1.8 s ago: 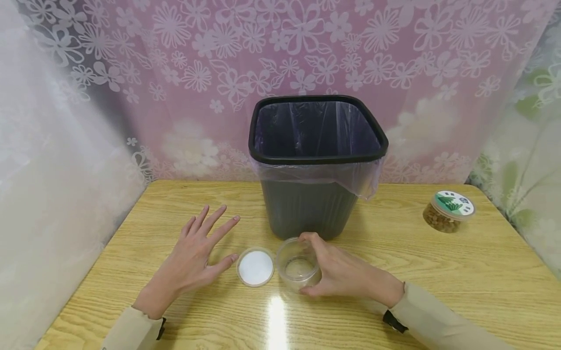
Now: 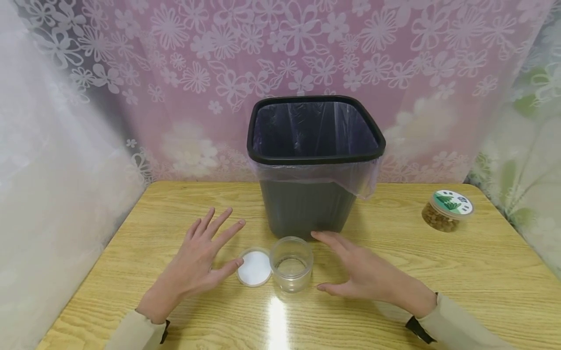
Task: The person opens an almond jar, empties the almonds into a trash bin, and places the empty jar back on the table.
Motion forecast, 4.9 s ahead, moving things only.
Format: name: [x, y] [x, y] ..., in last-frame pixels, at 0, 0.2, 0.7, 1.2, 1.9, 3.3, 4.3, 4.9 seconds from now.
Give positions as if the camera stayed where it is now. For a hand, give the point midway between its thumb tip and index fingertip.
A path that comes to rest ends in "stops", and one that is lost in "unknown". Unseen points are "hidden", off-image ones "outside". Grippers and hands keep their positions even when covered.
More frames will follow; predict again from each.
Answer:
left hand: [249, 241] [253, 242] [261, 246] [267, 251] [279, 256] [303, 266] [319, 271] [330, 275]
right hand: [321, 259] [328, 258] [347, 254] [359, 250] [376, 242] [412, 220] [445, 206] [447, 200]

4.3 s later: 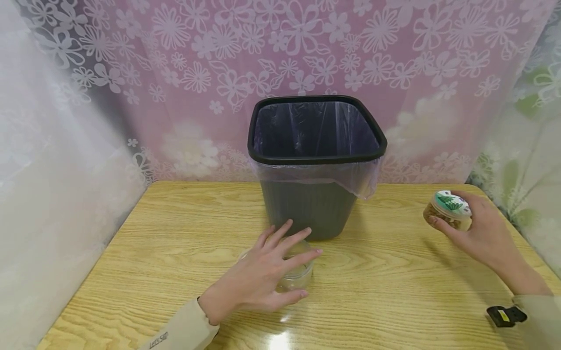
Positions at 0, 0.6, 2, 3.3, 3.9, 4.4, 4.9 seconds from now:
clear jar of almonds: [446, 215] [446, 214] [445, 220] [425, 240] [409, 256] [401, 263] [397, 268]
jar lid with green and white label: [453, 203] [453, 202] [447, 209] [402, 233] [383, 251] [374, 260] [371, 266]
left hand: [319, 272] [330, 275] [352, 269] [367, 259] [374, 262] [380, 272] [381, 275]
right hand: [446, 206] [449, 201] [446, 209] [421, 239] [402, 252] [392, 258] [389, 264]

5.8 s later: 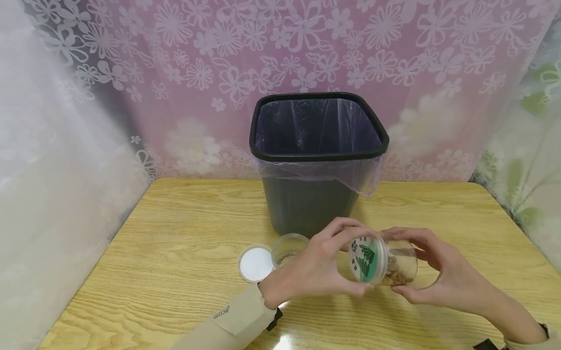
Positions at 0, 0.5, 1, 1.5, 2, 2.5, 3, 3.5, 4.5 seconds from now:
jar lid with green and white label: [366, 259] [365, 257] [360, 248] [364, 247] [363, 256] [361, 250] [362, 250] [362, 256] [358, 252]
left hand: [379, 261] [378, 257] [373, 244] [376, 245] [377, 257] [375, 249] [375, 247] [372, 259] [370, 250]
right hand: [400, 261] [400, 263] [395, 258] [395, 259] [392, 261] [391, 259] [392, 259] [392, 263] [388, 262]

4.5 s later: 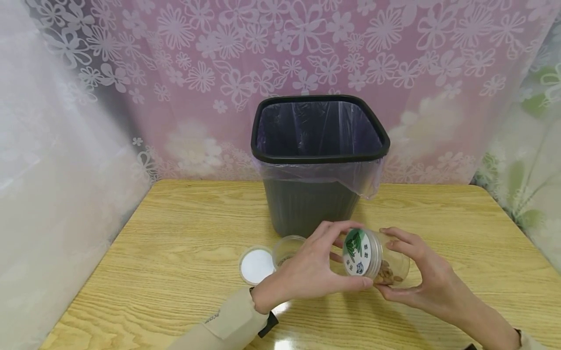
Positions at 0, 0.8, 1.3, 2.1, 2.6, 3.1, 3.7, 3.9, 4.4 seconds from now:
clear jar of almonds: [387, 259] [385, 261] [384, 261] [385, 260] [384, 260] [383, 258] [381, 257] [378, 257] [375, 253]
jar lid with green and white label: [359, 254] [358, 257] [357, 258] [357, 255] [357, 255] [355, 253] [354, 253] [352, 252] [348, 248]
left hand: [371, 252] [370, 260] [372, 260] [372, 254] [372, 256] [370, 252] [365, 253] [364, 253] [360, 247]
right hand: [390, 263] [389, 264] [388, 264] [388, 264] [388, 263] [386, 263] [386, 262] [384, 260] [378, 256]

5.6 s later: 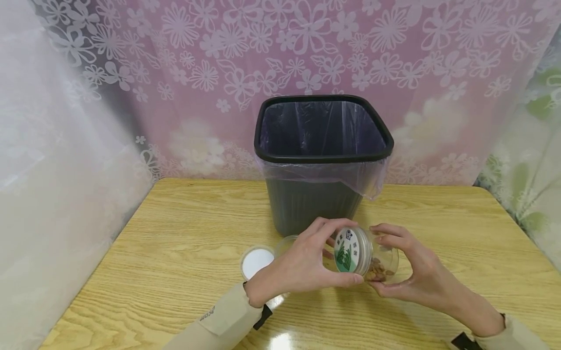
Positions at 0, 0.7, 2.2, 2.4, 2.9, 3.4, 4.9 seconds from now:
clear jar of almonds: [376, 255] [374, 259] [383, 251] [393, 247] [418, 226] [422, 222] [424, 222]
jar lid with green and white label: [350, 251] [349, 259] [345, 246] [347, 248] [362, 262] [371, 270] [369, 278]
left hand: [364, 249] [364, 262] [358, 244] [363, 247] [376, 261] [385, 268] [378, 279]
right hand: [380, 260] [379, 262] [392, 255] [404, 249] [433, 225] [436, 221] [438, 220]

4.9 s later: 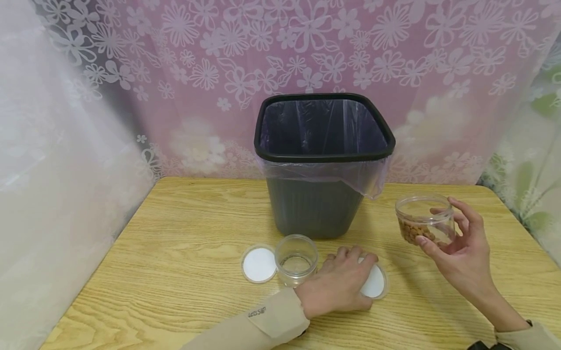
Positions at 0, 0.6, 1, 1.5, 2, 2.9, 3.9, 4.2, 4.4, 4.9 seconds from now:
clear jar of almonds: [426, 222] [426, 222] [425, 220] [428, 221] [430, 221] [435, 213] [446, 193] [447, 183] [449, 175] [448, 147]
left hand: [379, 279] [380, 279] [386, 283] [383, 279] [382, 276] [355, 237] [315, 185] [314, 176] [317, 172] [320, 166]
right hand: [441, 219] [440, 219] [440, 218] [442, 218] [443, 219] [449, 213] [458, 197] [459, 189] [460, 181] [460, 153]

